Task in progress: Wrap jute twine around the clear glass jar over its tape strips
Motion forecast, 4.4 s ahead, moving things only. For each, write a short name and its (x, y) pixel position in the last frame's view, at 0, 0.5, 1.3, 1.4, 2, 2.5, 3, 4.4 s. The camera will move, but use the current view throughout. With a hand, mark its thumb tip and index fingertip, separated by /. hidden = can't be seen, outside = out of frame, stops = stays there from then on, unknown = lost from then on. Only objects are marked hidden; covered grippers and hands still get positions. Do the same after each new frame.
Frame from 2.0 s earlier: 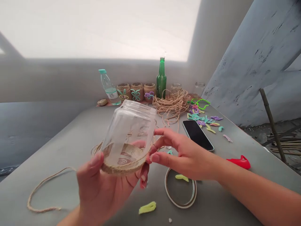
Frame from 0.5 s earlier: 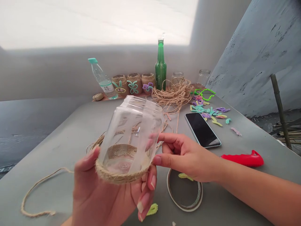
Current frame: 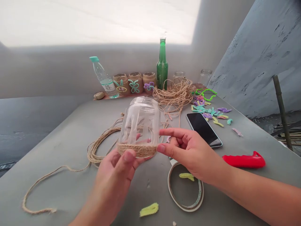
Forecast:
clear glass jar: (140, 127) (134, 132) (140, 132) (136, 129) (142, 133) (135, 131) (137, 135) (143, 133)
left hand: (131, 141)/(143, 135) (127, 146)/(139, 131) (141, 148)/(141, 134) (138, 146)/(144, 137) (125, 142)/(146, 138) (131, 143)/(145, 137) (128, 144)/(147, 138) (139, 154)/(141, 134)
right hand: (156, 151)/(155, 134) (155, 161)/(153, 141) (155, 159)/(156, 136) (155, 158)/(154, 136) (158, 156)/(152, 134) (159, 154)/(154, 130) (157, 163)/(155, 139) (156, 163)/(157, 141)

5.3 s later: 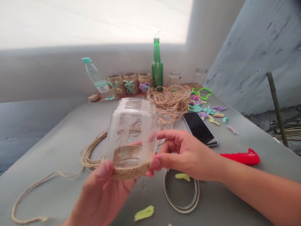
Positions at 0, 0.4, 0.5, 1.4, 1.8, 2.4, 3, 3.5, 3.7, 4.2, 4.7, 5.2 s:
clear glass jar: (132, 138) (132, 133) (132, 133) (130, 137) (135, 136) (130, 135) (139, 130) (128, 131) (127, 131) (128, 134) (133, 136) (129, 137)
left hand: (116, 152)/(138, 141) (136, 157)/(136, 140) (134, 156)/(134, 140) (125, 165)/(137, 145) (133, 151)/(143, 140) (125, 148)/(137, 139) (118, 143)/(137, 133) (126, 149)/(138, 137) (123, 148)/(134, 142) (105, 147)/(134, 136) unknown
right hand: (150, 169)/(147, 145) (150, 164)/(151, 141) (150, 165)/(150, 141) (152, 163)/(159, 136) (151, 160)/(151, 135) (152, 157)/(153, 134) (151, 160)/(152, 133) (151, 157)/(151, 131) (152, 157)/(152, 132) (151, 165)/(150, 132) (149, 164)/(152, 130) (151, 166)/(149, 135)

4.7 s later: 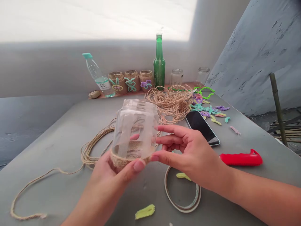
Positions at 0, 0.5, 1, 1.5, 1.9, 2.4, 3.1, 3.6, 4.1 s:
clear glass jar: (135, 134) (131, 136) (135, 132) (133, 131) (137, 135) (136, 135) (128, 131) (133, 136) (139, 132)
right hand: (152, 163)/(154, 128) (153, 165)/(151, 133) (153, 162)/(155, 132) (153, 154)/(157, 150) (154, 166)/(154, 134) (154, 167)/(155, 127) (156, 163)/(161, 145) (155, 166)/(160, 144) (152, 165)/(155, 126)

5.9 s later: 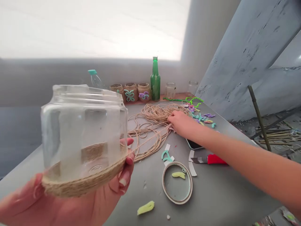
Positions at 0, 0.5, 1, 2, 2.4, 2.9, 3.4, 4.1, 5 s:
clear glass jar: hidden hidden (125, 140) (128, 139) (135, 142) (135, 139) (135, 143) (138, 137) (138, 143)
tangled bundle of jute twine: (161, 117) (163, 108) (168, 105) (166, 108) stops
right hand: (167, 125)/(166, 121) (169, 97)/(168, 92) (148, 162)/(142, 131) (155, 156)/(158, 159) (151, 165)/(145, 150) (153, 157)/(152, 144) (154, 157)/(158, 144) (156, 156)/(155, 136) (154, 160)/(152, 137)

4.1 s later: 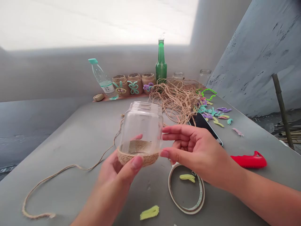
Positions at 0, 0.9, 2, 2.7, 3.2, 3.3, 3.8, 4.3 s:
clear glass jar: (141, 134) (140, 140) (142, 141) (132, 131) (135, 139) (134, 137) (137, 142) (144, 132)
left hand: (142, 152)/(141, 138) (137, 152)/(146, 141) (123, 143)/(154, 142) (130, 139)/(142, 139) (115, 144)/(142, 142) (115, 143)/(141, 142) (117, 145)/(156, 145) (147, 152)/(147, 140)
right hand: (161, 158)/(160, 132) (159, 162)/(157, 133) (158, 164)/(153, 140) (163, 149)/(160, 147) (159, 163)/(160, 140) (159, 162)/(163, 147) (162, 168)/(155, 143) (158, 161)/(158, 130)

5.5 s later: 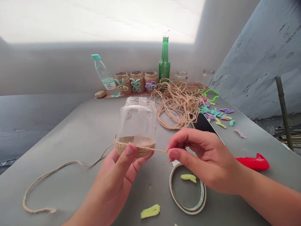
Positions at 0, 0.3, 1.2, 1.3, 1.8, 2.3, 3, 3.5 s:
clear glass jar: (136, 127) (140, 131) (144, 135) (142, 133) (140, 135) (139, 135) (137, 140) (141, 133)
left hand: (134, 139)/(149, 135) (129, 138)/(151, 135) (145, 150)/(150, 138) (141, 147)/(151, 138) (126, 142)/(150, 142) (125, 144)/(151, 143) (110, 150)/(152, 148) (122, 141)/(145, 138)
right hand: (170, 154)/(170, 157) (167, 149)/(168, 152) (163, 163)/(161, 136) (164, 160)/(160, 136) (167, 151)/(160, 139) (167, 150)/(163, 140) (165, 159)/(162, 141) (163, 154)/(155, 139)

